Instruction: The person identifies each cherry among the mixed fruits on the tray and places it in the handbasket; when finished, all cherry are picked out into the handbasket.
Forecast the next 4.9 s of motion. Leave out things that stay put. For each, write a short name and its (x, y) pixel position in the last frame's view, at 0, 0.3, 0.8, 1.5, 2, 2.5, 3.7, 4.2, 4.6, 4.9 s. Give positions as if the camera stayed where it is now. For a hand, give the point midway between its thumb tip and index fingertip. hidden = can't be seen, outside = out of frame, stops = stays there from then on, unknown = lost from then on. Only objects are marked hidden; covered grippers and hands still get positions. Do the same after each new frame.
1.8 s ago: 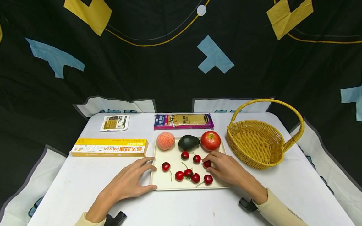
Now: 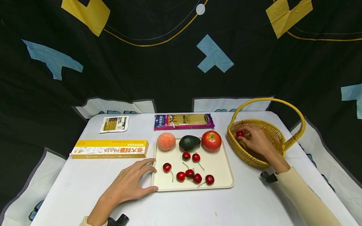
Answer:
red cherry: (210, 180) (210, 180) (210, 180) (210, 180) (210, 180) (210, 180) (211, 180) (217, 166) (228, 151) (235, 145)
right hand: (233, 134) (234, 135) (234, 134) (234, 135) (223, 145) (210, 163) (204, 180) (212, 167) (223, 153) (230, 146)

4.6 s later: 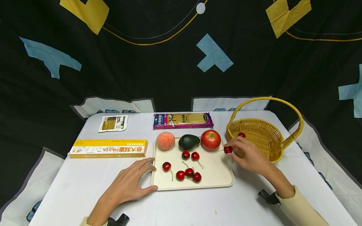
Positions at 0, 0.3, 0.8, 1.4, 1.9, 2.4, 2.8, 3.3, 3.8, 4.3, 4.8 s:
red cherry: (228, 149) (235, 143) (243, 138) (241, 139) stops
right hand: (222, 151) (229, 145) (237, 138) (235, 139) (235, 140) (237, 138) (236, 137) (218, 148) (203, 155) (193, 159) (193, 162)

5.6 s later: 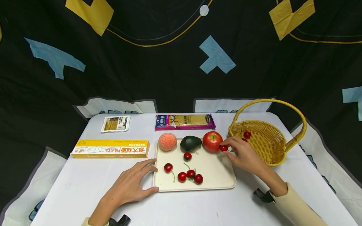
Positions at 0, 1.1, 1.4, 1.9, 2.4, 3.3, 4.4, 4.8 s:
red cherry: (223, 148) (251, 137) (251, 138) stops
right hand: (218, 149) (245, 138) (245, 138) (244, 141) (244, 139) (221, 147) (196, 176) (195, 181)

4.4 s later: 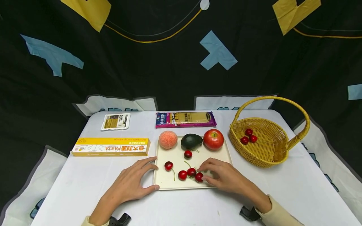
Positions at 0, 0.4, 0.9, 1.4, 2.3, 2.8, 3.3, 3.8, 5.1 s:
red cherry: (199, 177) (201, 179) (206, 172) (219, 158) (248, 139) (253, 138) (253, 141) (252, 144) hidden
right hand: (196, 175) (196, 180) (201, 174) (215, 160) (243, 140) (248, 140) (247, 142) (246, 144) (226, 141)

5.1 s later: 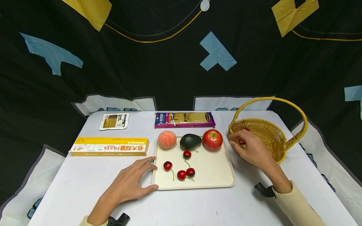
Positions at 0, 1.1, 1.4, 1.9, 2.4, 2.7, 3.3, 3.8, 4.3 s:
red cherry: (190, 172) (190, 172) (190, 174) (193, 174) (203, 162) (217, 152) (239, 137) (243, 139) (242, 139)
right hand: (225, 141) (189, 169) (185, 174) (188, 175) (198, 164) (211, 153) (233, 139) (236, 140) (236, 142)

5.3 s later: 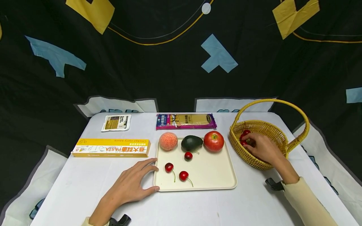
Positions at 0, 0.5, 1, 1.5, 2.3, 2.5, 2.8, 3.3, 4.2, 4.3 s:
red cherry: (184, 176) (184, 176) (184, 176) (184, 176) (184, 176) (184, 176) (184, 177) (190, 174) (220, 151) (224, 149)
right hand: (238, 142) (234, 137) (220, 140) (200, 152) (183, 174) (181, 177) (181, 179) (185, 176) (215, 154) (218, 151)

